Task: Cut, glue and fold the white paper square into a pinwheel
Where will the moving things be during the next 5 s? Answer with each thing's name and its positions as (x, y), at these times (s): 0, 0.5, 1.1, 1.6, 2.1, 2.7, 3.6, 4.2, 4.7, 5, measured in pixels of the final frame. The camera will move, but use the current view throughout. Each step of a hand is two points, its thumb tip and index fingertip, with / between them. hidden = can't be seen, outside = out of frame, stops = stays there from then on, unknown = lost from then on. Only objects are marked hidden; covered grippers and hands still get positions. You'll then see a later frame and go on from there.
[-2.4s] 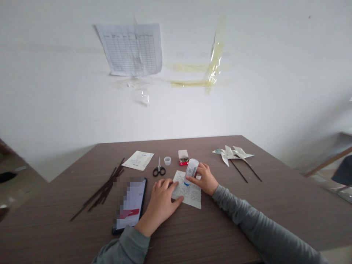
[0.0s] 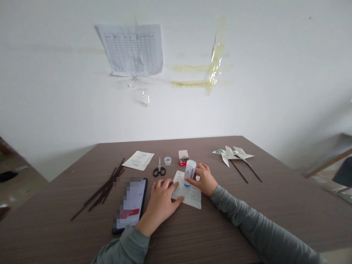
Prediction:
white glue bottle with blue top: (190, 172) (197, 170) (202, 162) (201, 163) (201, 163) (190, 154) (173, 154) stops
left hand: (179, 196)/(179, 185) (178, 197)/(178, 183) (175, 195)/(177, 184) (174, 195)/(177, 184) (173, 195)/(175, 185) (168, 194)/(169, 184) (166, 193)/(168, 184) (166, 192)/(169, 184) (170, 194)/(173, 185) (173, 196)/(173, 185)
right hand: (183, 180)/(193, 181) (190, 175)/(189, 166) (201, 163)/(197, 158) (197, 164)/(208, 166) (199, 166)/(202, 160) (188, 158)/(189, 152) (173, 157)/(172, 155) (179, 159)/(178, 152) (190, 193)/(186, 193) (188, 202)/(185, 196)

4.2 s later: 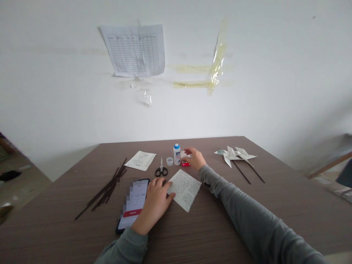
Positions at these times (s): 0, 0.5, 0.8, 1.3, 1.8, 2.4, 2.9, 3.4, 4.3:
left hand: (170, 192)/(172, 184) (173, 194)/(176, 185) (176, 196)/(176, 185) (177, 196)/(177, 185) (177, 196)/(176, 187) (177, 197)/(181, 186) (178, 197)/(185, 186) stops
right hand: (182, 159)/(181, 152) (193, 194)/(189, 193) (192, 202)/(189, 196) (197, 194)/(186, 194) (193, 191)/(189, 196) (192, 187)/(189, 190) (192, 187)/(189, 192) (191, 191)/(187, 191) (191, 191)/(185, 190)

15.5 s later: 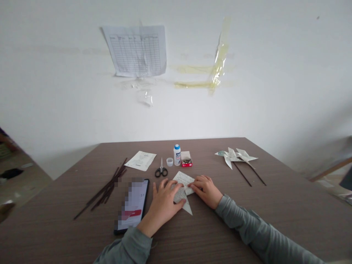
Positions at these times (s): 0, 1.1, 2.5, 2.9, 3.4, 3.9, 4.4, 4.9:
left hand: (180, 201)/(184, 188) (180, 201)/(184, 190) (180, 201)/(183, 187) (179, 199)/(180, 182) (170, 197)/(181, 183) (169, 193)/(177, 181) (169, 192)/(176, 185) (167, 193)/(174, 186)
right hand: (190, 185)/(186, 191) (188, 188)/(184, 191) (187, 188)/(184, 190) (191, 184)/(187, 190) (197, 186)/(185, 183) (196, 189)/(188, 182) (195, 190)/(189, 182) (191, 168)/(183, 163)

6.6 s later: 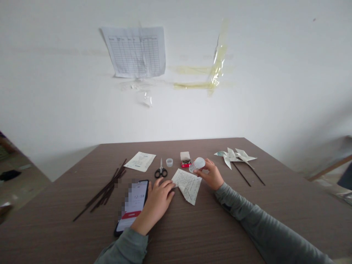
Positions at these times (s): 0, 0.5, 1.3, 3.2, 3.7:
white glue bottle with blue top: (197, 165) (192, 172) (191, 172) (199, 164) (198, 164)
right hand: (192, 171)/(195, 171) (187, 175)/(194, 177) (186, 176)/(193, 177) (196, 169)/(205, 166) (196, 167)/(199, 162)

